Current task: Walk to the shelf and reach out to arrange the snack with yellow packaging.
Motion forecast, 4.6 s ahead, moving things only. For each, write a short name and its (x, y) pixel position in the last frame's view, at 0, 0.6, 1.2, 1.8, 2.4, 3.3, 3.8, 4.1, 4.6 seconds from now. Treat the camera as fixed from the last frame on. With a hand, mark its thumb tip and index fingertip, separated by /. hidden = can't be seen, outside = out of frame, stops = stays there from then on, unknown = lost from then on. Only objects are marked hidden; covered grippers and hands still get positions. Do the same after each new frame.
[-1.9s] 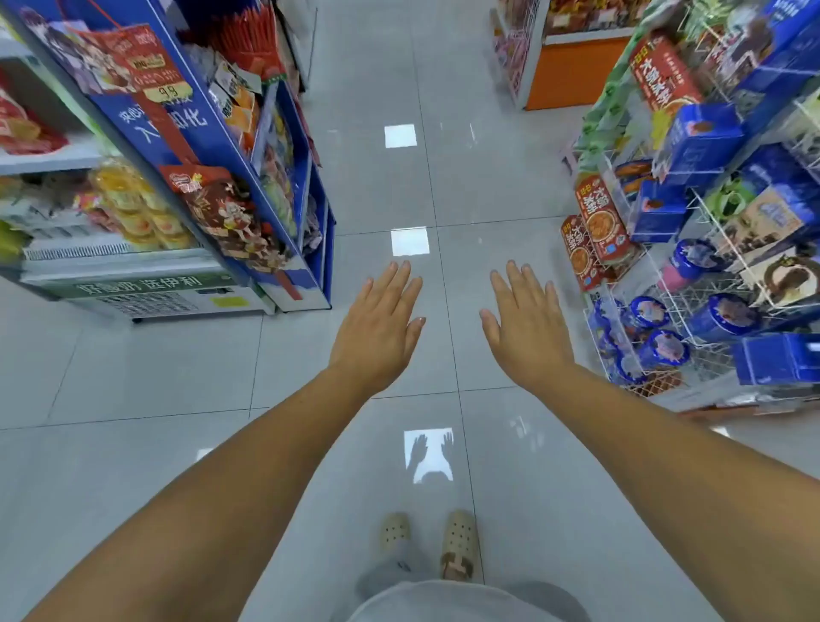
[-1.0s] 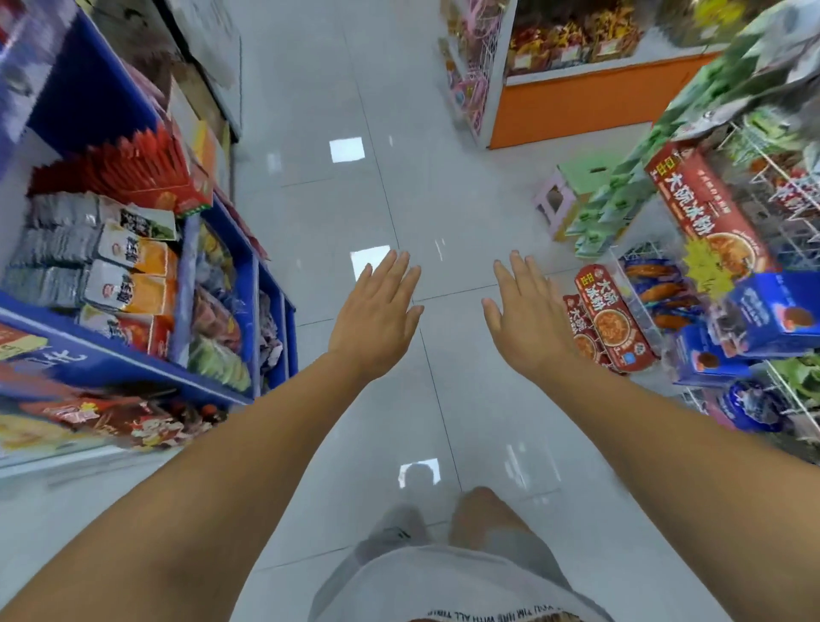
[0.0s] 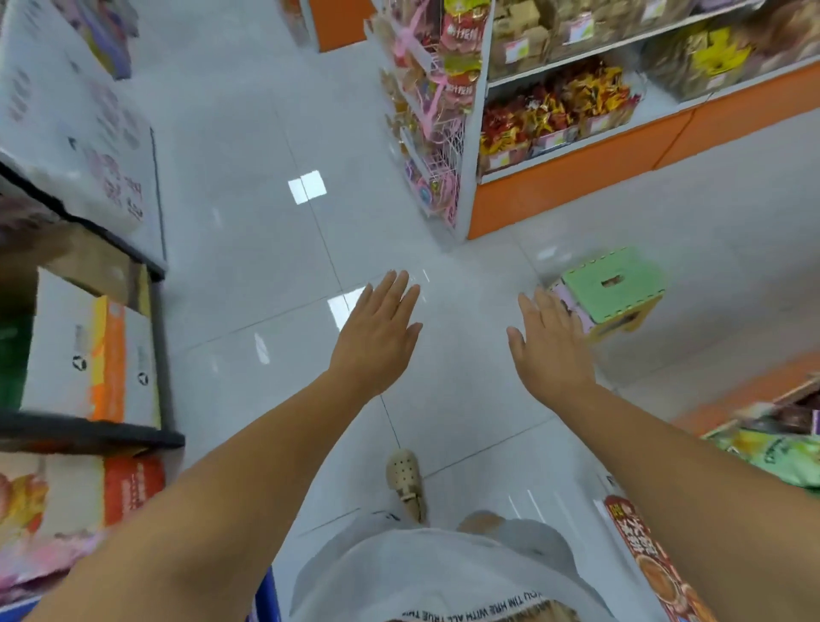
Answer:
left hand: (415, 319)/(411, 282) (528, 131)/(528, 109) (578, 58)/(578, 42) (588, 38)/(577, 35) (556, 112)/(541, 116) (537, 150)/(523, 144) (513, 145)/(504, 130) (502, 141)/(492, 132) (494, 142)/(490, 134)
right hand: (515, 327)/(527, 293) (591, 173)/(602, 158) (635, 70)/(644, 59) (643, 7)/(631, 19) (587, 89)/(576, 94) (570, 113)/(552, 109) (535, 123)/(527, 116) (510, 141)/(497, 129) (509, 136)/(503, 136)

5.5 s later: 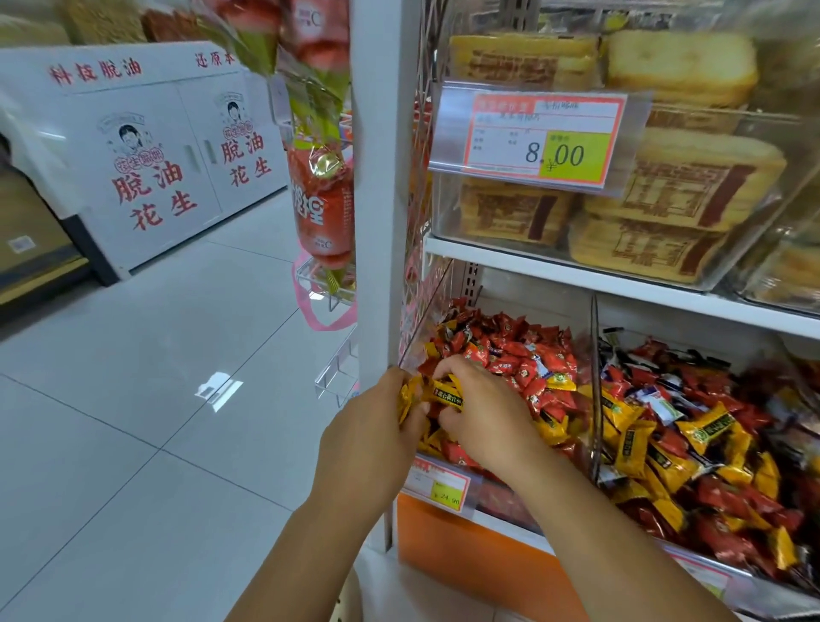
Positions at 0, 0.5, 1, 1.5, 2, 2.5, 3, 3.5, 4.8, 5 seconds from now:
handful of yellow-wrapped candies: (410, 398) (428, 413) (445, 411) (698, 432) outside hidden hidden hidden hidden hidden
handful of yellow-wrapped candies: (447, 392) (497, 373) (524, 390) (799, 441) outside hidden hidden hidden hidden hidden
handful of yellow-wrapped candies: hidden hidden hidden hidden hidden hidden hidden (488, 443) (481, 398) (474, 411)
left hand: (427, 392)/(418, 379) (441, 423)/(433, 420) (443, 410)/(432, 417) (704, 396)/(715, 399) outside (675, 449)/(700, 412) (436, 433)/(460, 411) (443, 428)/(459, 399) (491, 395)/(457, 340) (496, 410)/(461, 348)
right hand: (442, 407)/(430, 370) (476, 383)/(466, 346) (505, 394)/(497, 365) (760, 426)/(799, 362) outside outside/(805, 414) (532, 434)/(507, 420) (492, 466)/(476, 399) (468, 433)/(459, 373) (479, 454)/(462, 363)

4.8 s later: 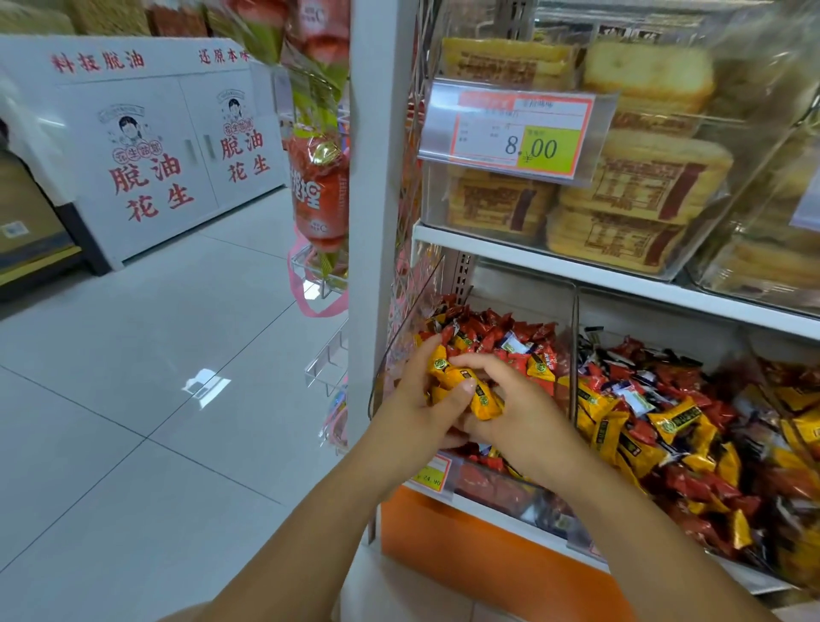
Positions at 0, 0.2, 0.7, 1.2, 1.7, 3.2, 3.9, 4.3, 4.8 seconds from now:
handful of yellow-wrapped candies: (464, 382) (458, 395) (454, 395) (381, 398) (342, 401) (348, 409) (389, 408) (420, 399) (534, 410)
handful of yellow-wrapped candies: hidden hidden hidden hidden (412, 400) (419, 422) (475, 358) (497, 351) (606, 424)
left hand: (473, 379)/(444, 327) (478, 393)/(447, 336) (481, 403)/(468, 362) (402, 392)/(390, 369) (364, 391)/(358, 369) (368, 396)/(362, 376) (409, 400)/(402, 384) (441, 392)/(432, 368) (572, 396)/(560, 364)
right hand: (451, 415)/(444, 358) (461, 437)/(448, 350) (458, 429)/(475, 326) (472, 395)/(446, 364) (395, 429)/(393, 373) (431, 438)/(398, 393) (454, 360)/(460, 344) (471, 335)/(469, 334) (586, 397)/(562, 409)

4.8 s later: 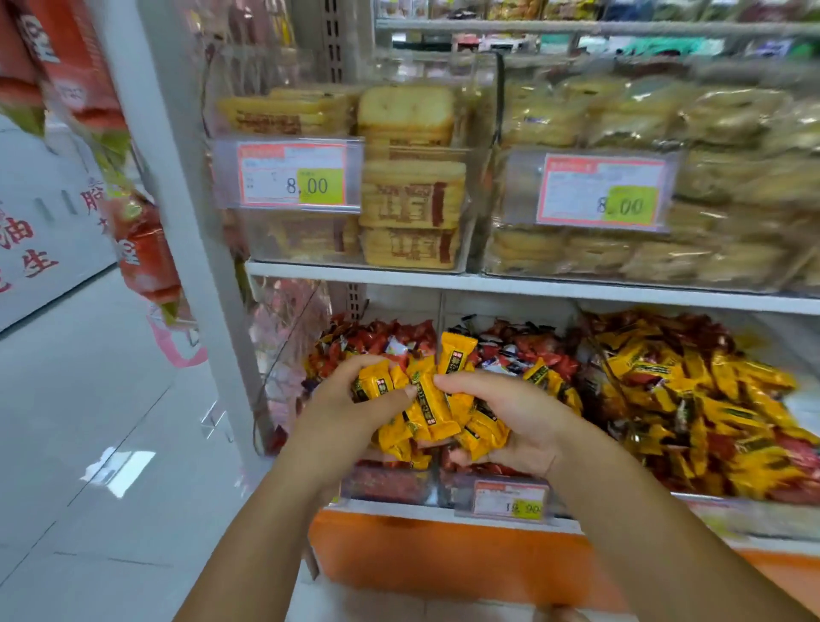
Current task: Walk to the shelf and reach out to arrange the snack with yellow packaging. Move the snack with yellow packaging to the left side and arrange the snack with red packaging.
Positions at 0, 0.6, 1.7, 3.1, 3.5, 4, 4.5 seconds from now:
handful of yellow-wrapped candies: (389, 404) (674, 325) hidden hidden hidden hidden hidden
handful of yellow-wrapped candies: (454, 400) (724, 340) hidden hidden hidden hidden hidden
handful of yellow-wrapped candies: hidden hidden hidden (392, 388) (389, 391) (360, 380) (342, 396)
left hand: (418, 383)/(405, 358) (705, 333)/(654, 340) (335, 430)/(351, 399) (364, 428)/(362, 381) (376, 416)/(373, 384) (340, 352)/(355, 364) (357, 384)/(358, 367)
right hand: (433, 381)/(419, 397) (696, 340)/(707, 337) (435, 376)/(404, 379) (386, 420)/(379, 396) (385, 410)/(366, 384) (353, 392)/(337, 351) (364, 397)/(335, 347)

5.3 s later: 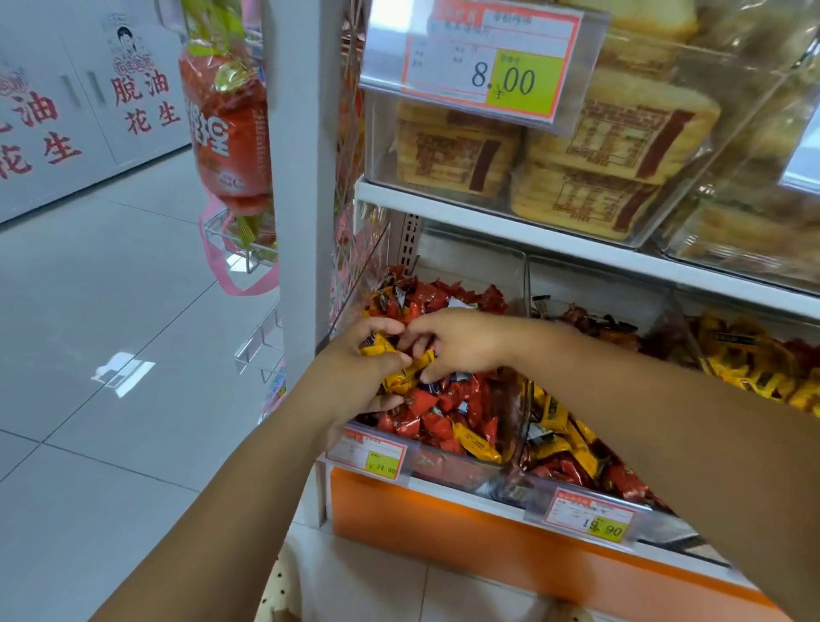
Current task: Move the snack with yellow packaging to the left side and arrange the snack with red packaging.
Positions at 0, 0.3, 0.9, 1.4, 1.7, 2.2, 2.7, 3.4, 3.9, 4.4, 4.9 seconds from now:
handful of yellow-wrapped candies: (395, 364) (397, 357) (401, 362) (397, 359) (397, 363) (385, 369) (386, 369) (384, 368) (393, 358) (680, 388) (803, 387)
handful of yellow-wrapped candies: hidden hidden (474, 434) (481, 331) (467, 354) (430, 345) (429, 354) (427, 353) (449, 331) (741, 393) outside
left hand: (410, 355)/(412, 327) (428, 339)/(416, 328) (418, 348)/(412, 339) (414, 347)/(410, 335) (415, 349)/(408, 335) (407, 360)/(398, 347) (406, 359)/(399, 342) (402, 359)/(394, 342) (414, 346)/(409, 335) (715, 393)/(704, 378) (819, 384)/(819, 342)
right hand: (418, 380)/(399, 349) (431, 347)/(416, 329) (460, 436)/(457, 416) (499, 338)/(465, 321) (482, 374)/(462, 325) (434, 357)/(461, 357) (431, 371)/(441, 364) (426, 373)/(426, 358) (428, 329)/(428, 302) (711, 379)/(707, 374) (799, 395)/outside

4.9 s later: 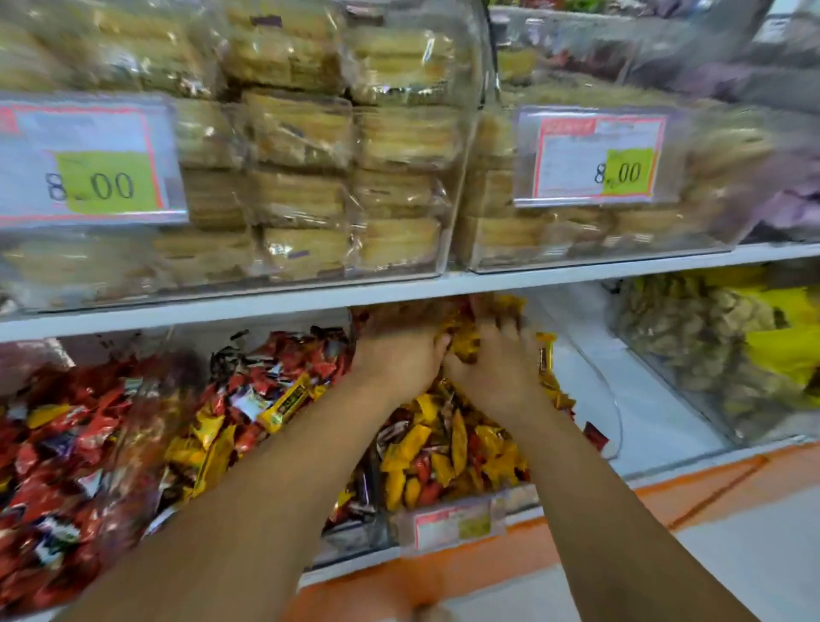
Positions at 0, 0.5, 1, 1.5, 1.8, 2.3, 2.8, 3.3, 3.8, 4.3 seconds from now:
few yellow-wrapped candies: hidden hidden hidden hidden hidden hidden (23, 421) (82, 417) (117, 428) (8, 484)
left hand: (449, 330)/(445, 292) (339, 362)/(337, 309) outside outside outside outside outside outside outside outside
right hand: (441, 346)/(475, 301) (419, 331)/(433, 296) (52, 460)/(20, 444) outside outside outside (4, 443)/(67, 417) (3, 436)/(4, 437) (94, 446)/(110, 416) outside/(26, 474)

